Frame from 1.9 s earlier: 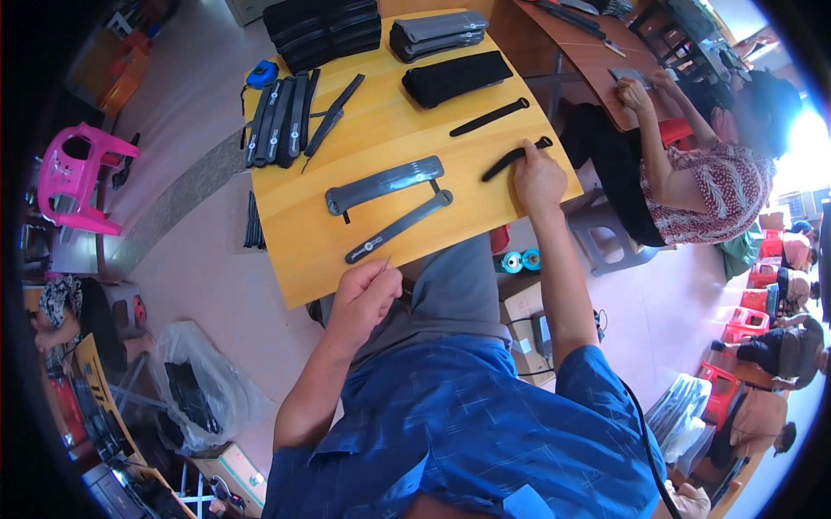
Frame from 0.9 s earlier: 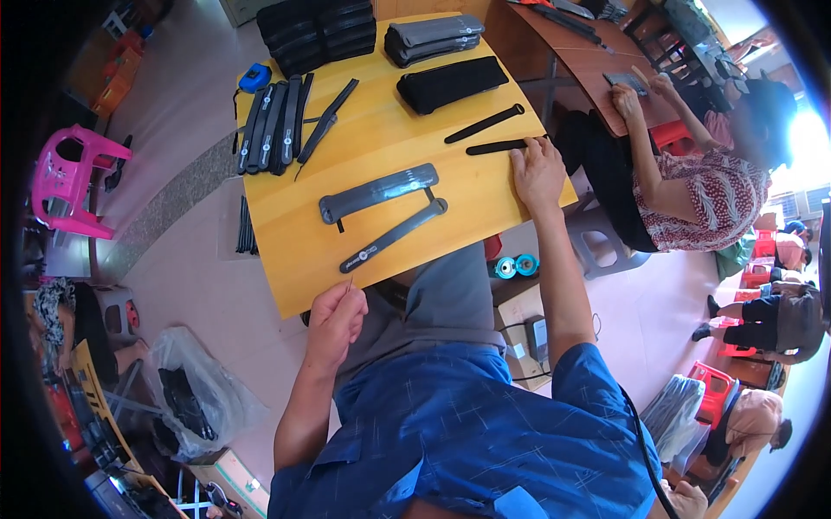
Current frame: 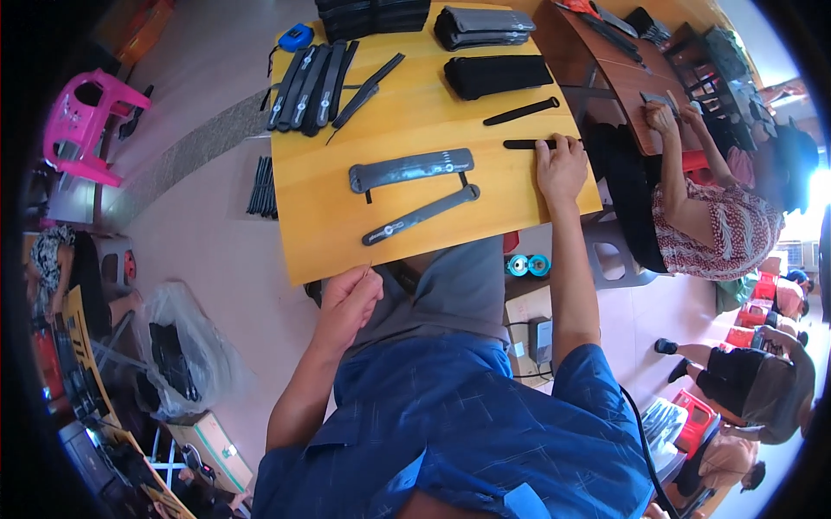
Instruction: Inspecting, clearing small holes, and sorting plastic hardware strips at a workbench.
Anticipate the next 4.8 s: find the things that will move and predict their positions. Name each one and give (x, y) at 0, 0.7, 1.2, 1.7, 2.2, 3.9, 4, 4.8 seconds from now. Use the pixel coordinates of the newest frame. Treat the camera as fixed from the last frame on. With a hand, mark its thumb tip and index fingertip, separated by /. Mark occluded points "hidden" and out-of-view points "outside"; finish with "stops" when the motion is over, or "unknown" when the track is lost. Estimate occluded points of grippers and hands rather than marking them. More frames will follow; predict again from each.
gray strap with white logo: (421, 214) (419, 215) (425, 237) (425, 288) (426, 235) (422, 242) stops
small black-handled awl: hidden hidden hidden (393, 283) (355, 257) (372, 249) (372, 249) hidden
left hand: (373, 274)/(375, 295) (370, 269)/(369, 270) (393, 257)/(382, 253) (404, 289)/(394, 293) (349, 257)/(348, 260) (373, 253)/(371, 241) (373, 253)/(370, 240) (365, 254)/(369, 243)
right hand: (539, 143)/(555, 137) (409, 239)/(407, 216) (416, 248)/(426, 238) (421, 298)/(419, 276) (393, 248)/(389, 234) (392, 250)/(394, 242) stops

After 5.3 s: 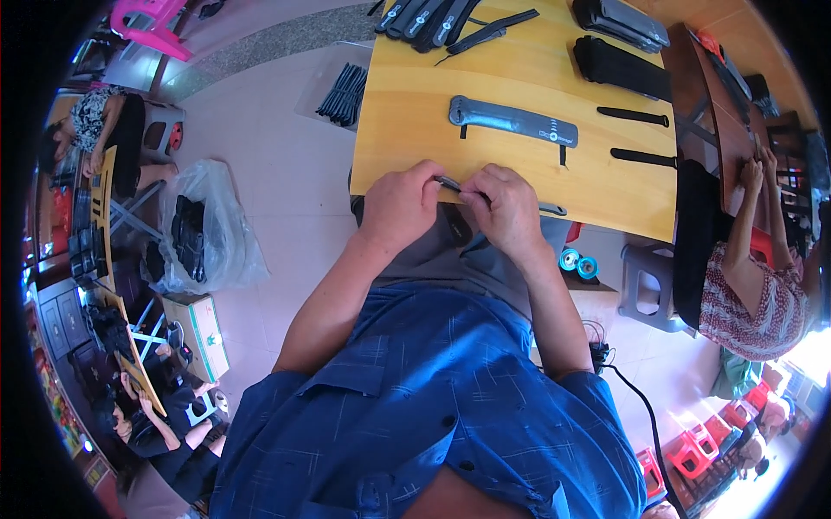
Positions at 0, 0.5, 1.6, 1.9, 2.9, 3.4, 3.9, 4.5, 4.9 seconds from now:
gray strap with white logo: (496, 196) (495, 196) (560, 199) (569, 204) (562, 180) (532, 173) (480, 153) (468, 305) (401, 155)
black strap: hidden hidden hidden hidden (474, 245) hidden hidden (263, 161) (200, 192)
left hand: (432, 184)/(440, 177) (429, 181)/(437, 174) (473, 193)/(486, 187) (477, 199)/(490, 193) (477, 213)/(487, 212) (501, 264)/(469, 238) (490, 248)/(470, 251) (232, 163)/(219, 178) (185, 203)/(193, 218)
right hand: (466, 194)/(470, 192) (466, 194)/(470, 191) (486, 192)/(477, 193) (489, 197)/(484, 199) (495, 222)/(491, 227) (488, 235)/(471, 230) (502, 225)/(461, 240) (523, 343)/(534, 331) (426, 224)/(440, 247)

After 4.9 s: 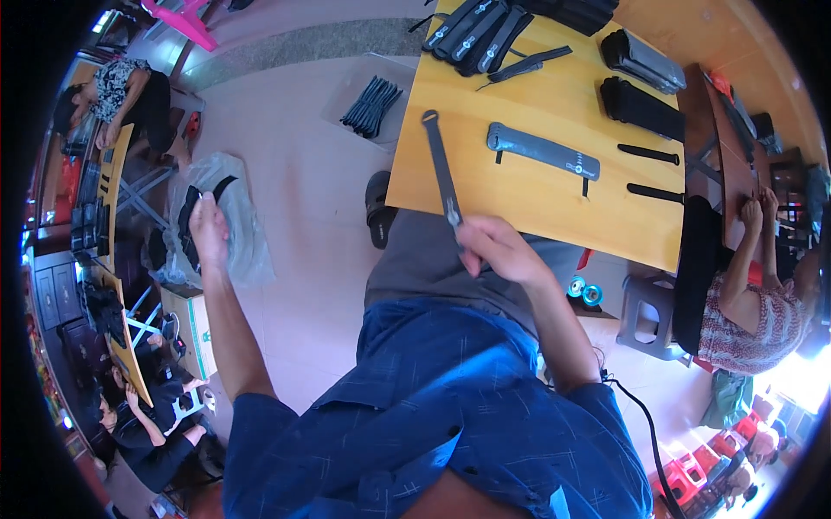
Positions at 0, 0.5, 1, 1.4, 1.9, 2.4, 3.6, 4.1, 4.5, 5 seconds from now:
gray strap with white logo: (443, 173) (438, 169) (438, 169) (438, 169) (438, 169) (438, 174) (497, 196) (494, 207) stops
black strap: (223, 184) (300, 133) (587, 242) (646, 240) (658, 226) (659, 217) stops
left hand: (205, 193)/(211, 210) (275, 161)/(285, 186) (541, 265)/(508, 274) (619, 239)/(597, 241) (633, 221)/(616, 216) (465, 244)/(471, 205) (419, 186)/(426, 184) (458, 206)/(457, 193) (463, 207)/(466, 188) (466, 204)/(469, 189)
right hand: (458, 241)/(468, 265) (471, 226)/(469, 247) (599, 237)/(576, 215) (646, 244)/(650, 241) (634, 230)/(654, 220) (645, 227)/(661, 211) (493, 201)/(494, 192) (485, 204)/(487, 197) (484, 204)/(488, 198) unknown

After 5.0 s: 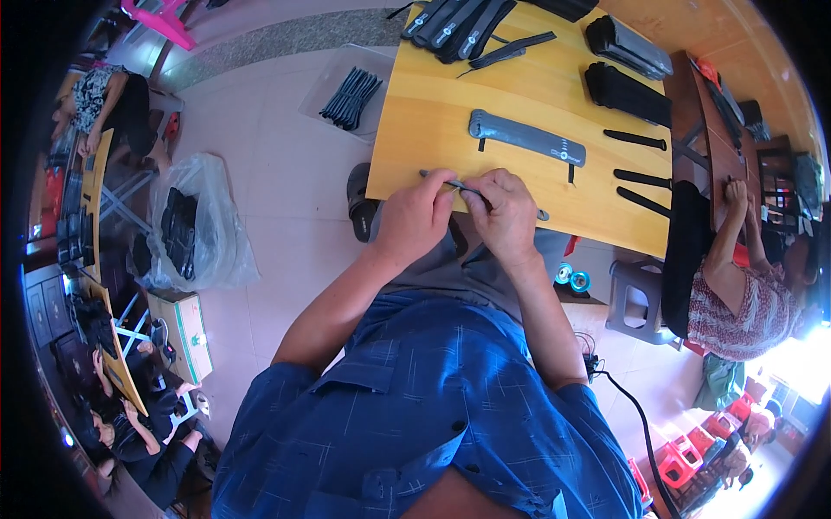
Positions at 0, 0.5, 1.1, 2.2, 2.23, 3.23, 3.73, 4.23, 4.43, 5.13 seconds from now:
gray strap with white logo: (475, 192) (476, 193) (475, 194) (460, 189) (459, 187) (490, 190) (541, 202) (521, 185) (493, 191) (487, 196)
left hand: (449, 193)/(452, 178) (444, 191)/(448, 175) (438, 188)/(440, 173) (435, 184)/(441, 172) (436, 185)/(442, 174) (435, 175)/(441, 172) (464, 195)/(469, 185) (449, 192)/(456, 181) (428, 185)/(435, 175) (420, 183)/(422, 175)

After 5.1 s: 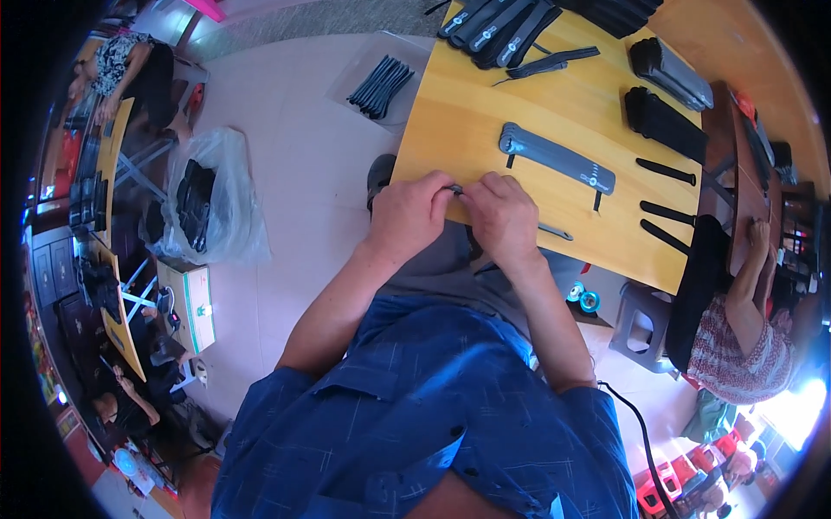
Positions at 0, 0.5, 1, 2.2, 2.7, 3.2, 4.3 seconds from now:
gray strap with white logo: (509, 213) (518, 201) (569, 200) (608, 209) (613, 218) (584, 203) (507, 268)
gray strap with white logo: hidden hidden hidden (517, 283) (523, 279) (509, 288) (499, 333)
small black-handled awl: hidden hidden hidden (439, 133) (467, 72) (456, 72) (456, 72)
left hand: (443, 192)/(445, 183) (444, 183)/(451, 181) (479, 205)/(488, 198) (435, 137)/(437, 132) (458, 85)/(465, 70) (501, 272)/(485, 232) (477, 328)/(430, 318)
right hand: (468, 201)/(473, 200) (471, 195)/(473, 191) (488, 207)/(485, 209) (550, 259)/(547, 268) (557, 256)/(551, 266) (526, 252)/(521, 260) (522, 352)/(516, 347)

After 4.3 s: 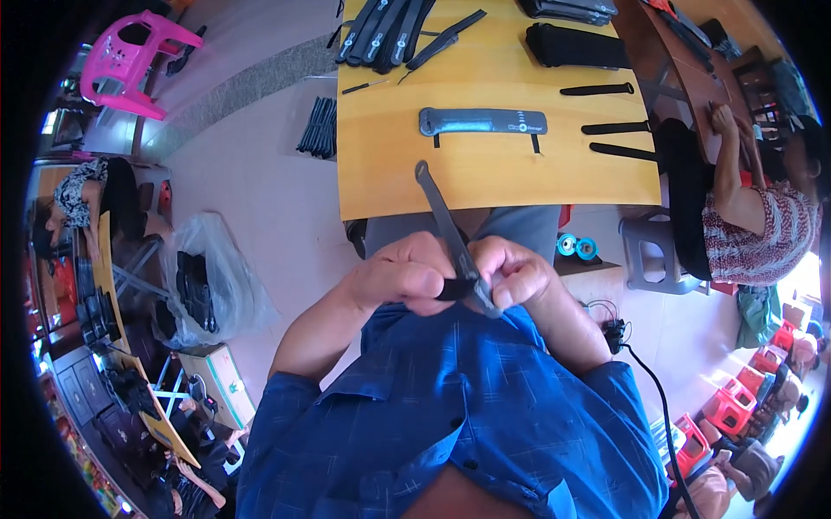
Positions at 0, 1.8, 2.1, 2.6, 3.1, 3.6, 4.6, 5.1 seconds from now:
gray strap with white logo: (449, 231) (544, 273) (537, 268) (530, 262) (480, 229) (472, 179) (483, 143) (488, 140)
gray strap with white logo: (453, 289) hidden (364, 105) (366, 106) (374, 101) stops
left hand: (433, 292)/(396, 301) (394, 122)/(383, 143) (431, 95)/(424, 111) (422, 91)/(419, 114) (436, 226)/(460, 211) (412, 182)/(410, 193) (429, 155)/(417, 163) (427, 151)/(419, 159)
right hand: (499, 306)/(497, 306) (568, 274)/(556, 269) (560, 274)/(549, 270) (553, 267)/(541, 262) (528, 233)/(517, 225) (540, 178)/(540, 186) (555, 137)/(550, 149) (559, 138)/(554, 149)

